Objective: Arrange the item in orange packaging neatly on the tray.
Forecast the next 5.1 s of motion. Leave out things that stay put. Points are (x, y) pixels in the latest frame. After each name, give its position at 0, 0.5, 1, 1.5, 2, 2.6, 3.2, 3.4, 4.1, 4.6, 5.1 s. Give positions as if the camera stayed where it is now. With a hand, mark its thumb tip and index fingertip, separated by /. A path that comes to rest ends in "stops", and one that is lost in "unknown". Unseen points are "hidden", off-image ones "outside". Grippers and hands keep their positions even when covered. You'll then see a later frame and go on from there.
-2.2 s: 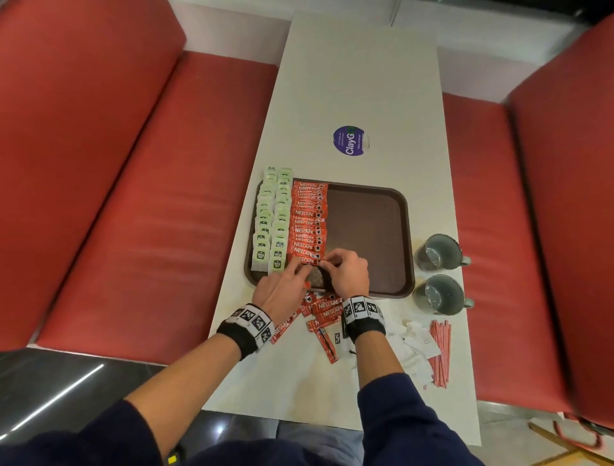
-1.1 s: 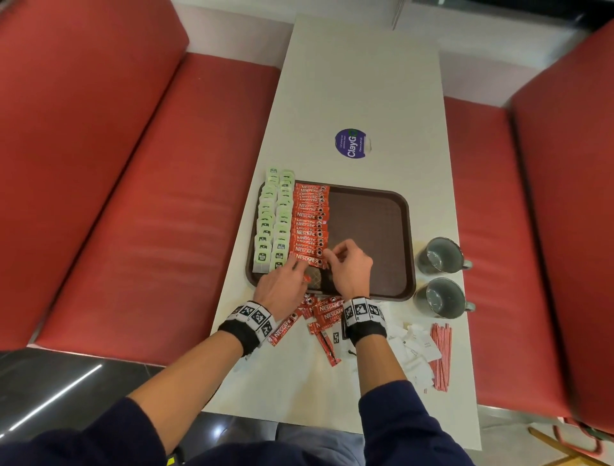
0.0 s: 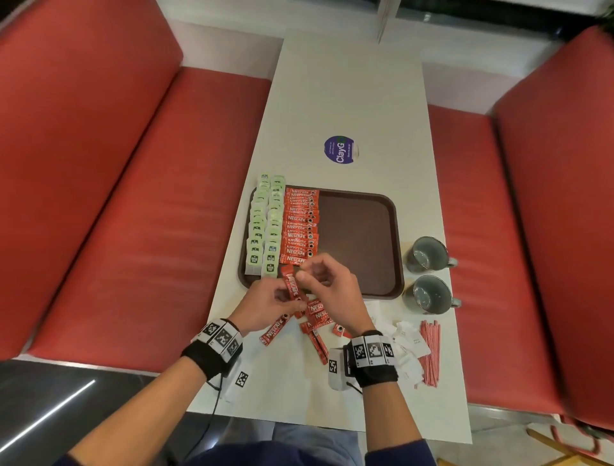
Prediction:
orange Nescafe sachet: (291, 282) (288, 274) (298, 267) (299, 263) (299, 260) (296, 265) stops
bunch of orange Nescafe sachets: (313, 312) (313, 312) (313, 312) (313, 312) (313, 312) (296, 311) (297, 322) (296, 325) (300, 313) (330, 306) (278, 309)
left hand: (306, 306)/(306, 300) (305, 285)/(309, 278) (275, 267)/(275, 264) (308, 284)/(304, 266) (301, 284)/(299, 271) (279, 325)/(275, 304) (280, 328)/(283, 306) (263, 344)/(275, 326) (289, 315)/(285, 319) (296, 314)/(280, 323) (288, 290)/(297, 294)
right hand: (302, 273)/(305, 272) (310, 281)/(311, 284) (321, 269)/(321, 271) (316, 265)/(318, 266) (310, 264)/(316, 259) (314, 327)/(314, 300) (313, 331)/(310, 313) (317, 335)/(312, 319) (305, 302)/(295, 316) (319, 297)/(321, 301) (275, 334)/(278, 300)

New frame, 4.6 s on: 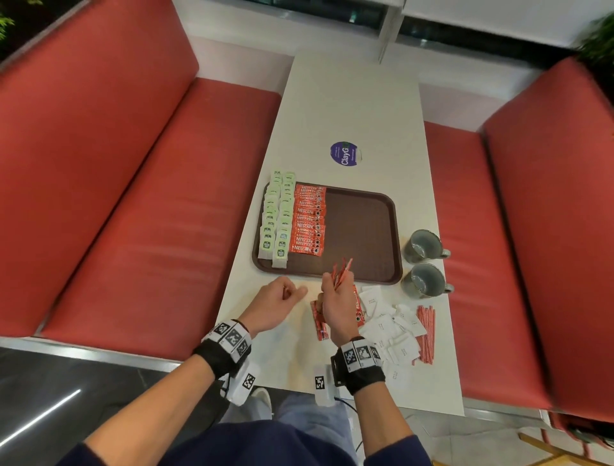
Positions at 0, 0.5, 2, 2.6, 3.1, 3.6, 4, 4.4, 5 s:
bunch of orange Nescafe sachets: (338, 282) (293, 281) (289, 270) (282, 262) (270, 262) (256, 266) (261, 270) (263, 267) (275, 272)
orange Nescafe sachet: hidden hidden (305, 269) (308, 251) (304, 259) (307, 254) (305, 258) (305, 253) (305, 253)
left hand: (308, 287)/(293, 295) (301, 265)/(309, 269) (306, 255)/(307, 263) (302, 244)/(298, 251) (289, 245)/(289, 256) (272, 261)/(276, 254) (275, 259)/(280, 258) (273, 253)/(283, 251) (296, 277)/(299, 275)
right hand: (328, 274)/(330, 278) (289, 303)/(292, 275) (311, 256)/(314, 266) (324, 259)/(322, 252) (324, 266)/(323, 262) (326, 256)/(323, 254) (321, 253)/(320, 253) (288, 261)/(294, 270) (295, 269)/(294, 275)

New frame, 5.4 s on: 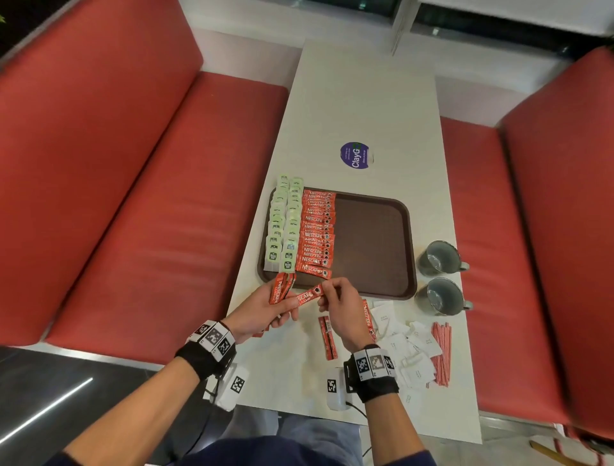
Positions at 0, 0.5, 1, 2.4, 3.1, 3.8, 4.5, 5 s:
bunch of orange Nescafe sachets: (279, 291) (274, 275) (320, 293) (323, 279) (290, 289) (289, 277) (303, 284) (286, 274)
orange Nescafe sachet: (305, 297) (309, 285) (317, 272) (317, 262) (317, 265) stops
orange Nescafe sachet: hidden hidden hidden hidden (308, 281) (320, 280) (334, 269) (315, 278)
left hand: (299, 298)/(296, 297) (286, 271)/(287, 278) (305, 297)/(317, 283) (304, 283)/(315, 262) (319, 288)/(322, 302) (314, 277)/(323, 268) (320, 280)/(322, 293) (305, 268)/(305, 264)
right hand: (328, 282)/(324, 288) (327, 286)/(327, 289) (330, 274)/(329, 277) (329, 263)/(332, 257) (321, 271)/(318, 277) (335, 282)/(340, 282) (331, 273)/(330, 274) (331, 283)/(331, 282)

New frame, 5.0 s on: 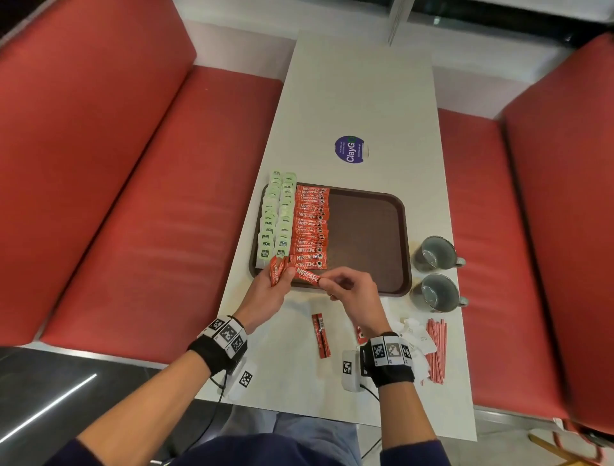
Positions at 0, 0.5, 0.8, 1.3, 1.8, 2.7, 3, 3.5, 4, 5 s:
bunch of orange Nescafe sachets: (276, 272) (311, 286) (314, 282) (311, 278) (299, 271) (269, 279) (272, 271) (270, 278) (285, 281) (300, 266)
orange Nescafe sachet: (306, 276) (308, 266) (308, 262) (308, 260) (307, 262) (306, 265) (306, 265) (306, 265) hidden hidden
left hand: (295, 265)/(296, 261) (297, 292)/(303, 282) (296, 286)/(303, 271) (293, 283)/(299, 266) (308, 272)/(308, 280) (300, 271)/(301, 294) (293, 269)/(306, 258) (286, 279)/(290, 279) (293, 280)/(291, 290) (304, 267)/(302, 270)
right hand: (322, 280)/(322, 279) (321, 272)/(318, 271) (318, 266)/(317, 263) (318, 269)/(322, 259) (324, 256)/(323, 254) (332, 266)/(327, 270) (330, 279)/(335, 276) (333, 282)/(334, 281) (317, 271)/(319, 272) (309, 267)/(309, 249)

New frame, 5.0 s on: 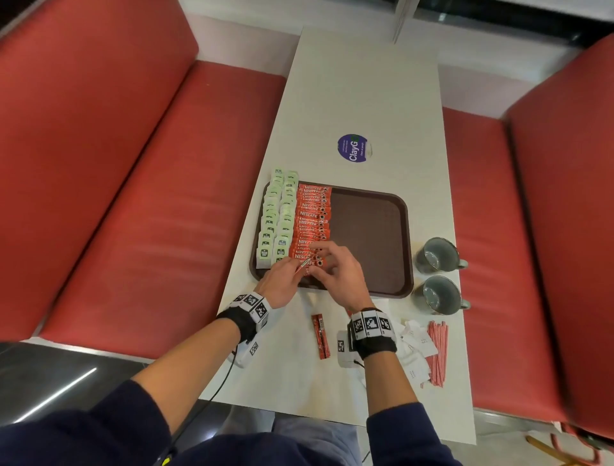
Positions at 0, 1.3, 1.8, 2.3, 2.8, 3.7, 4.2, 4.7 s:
bunch of orange Nescafe sachets: (301, 266) (283, 274) (277, 276) hidden hidden (282, 307) (287, 310) (299, 307)
orange Nescafe sachet: hidden (330, 263) (309, 276) (308, 274) (309, 270) (305, 271) (303, 272) hidden
orange Nescafe sachet: hidden hidden hidden hidden hidden (294, 287) (307, 287) (315, 279)
left hand: (305, 267)/(303, 270) (308, 268)/(309, 277) (299, 272)/(297, 271) (303, 291)/(305, 276) (304, 280)/(301, 269) (319, 310)/(317, 298) (306, 290)/(313, 304) (315, 296)/(319, 289)
right hand: (310, 267)/(311, 249) (326, 265)/(323, 265) (323, 281)/(322, 278) (319, 278)/(317, 275) (318, 277)/(323, 267) (298, 281)/(296, 276) (320, 276)/(321, 277) (312, 279)/(316, 275)

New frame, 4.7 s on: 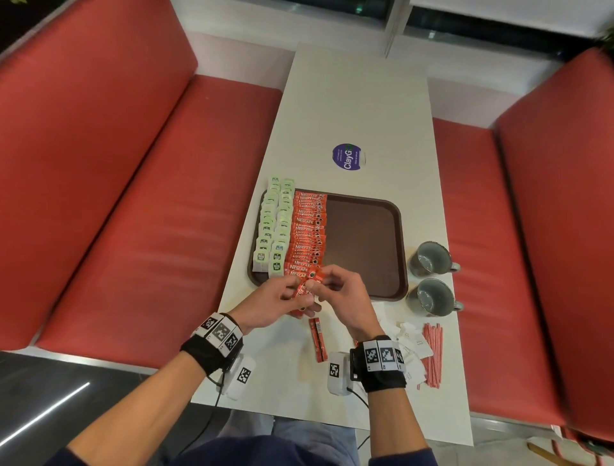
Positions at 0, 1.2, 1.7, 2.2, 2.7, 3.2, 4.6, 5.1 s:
orange Nescafe sachet: hidden (267, 261) (286, 278) (301, 280) (302, 279) (302, 279) (305, 290) (305, 290)
orange sachet with dark seam: (318, 339) (318, 339) (318, 339) (318, 339) (318, 339) (318, 339) (284, 306) (283, 293)
orange Nescafe sachet: (355, 330) (355, 330) (355, 330) (355, 330) hidden hidden (302, 338) (301, 316)
left hand: (311, 297)/(315, 291) (273, 271)/(272, 269) (280, 283)/(274, 285) (290, 273)/(287, 273) (303, 303)/(303, 285) (305, 301)/(305, 284) (300, 321)/(296, 314) (294, 294)/(294, 298)
right hand: (308, 281)/(312, 278) (324, 282)/(320, 280) (300, 264)/(300, 258) (316, 285)/(318, 282) (316, 283)/(313, 283) (316, 278)/(319, 274) (293, 337)/(308, 325) (292, 318)/(297, 315)

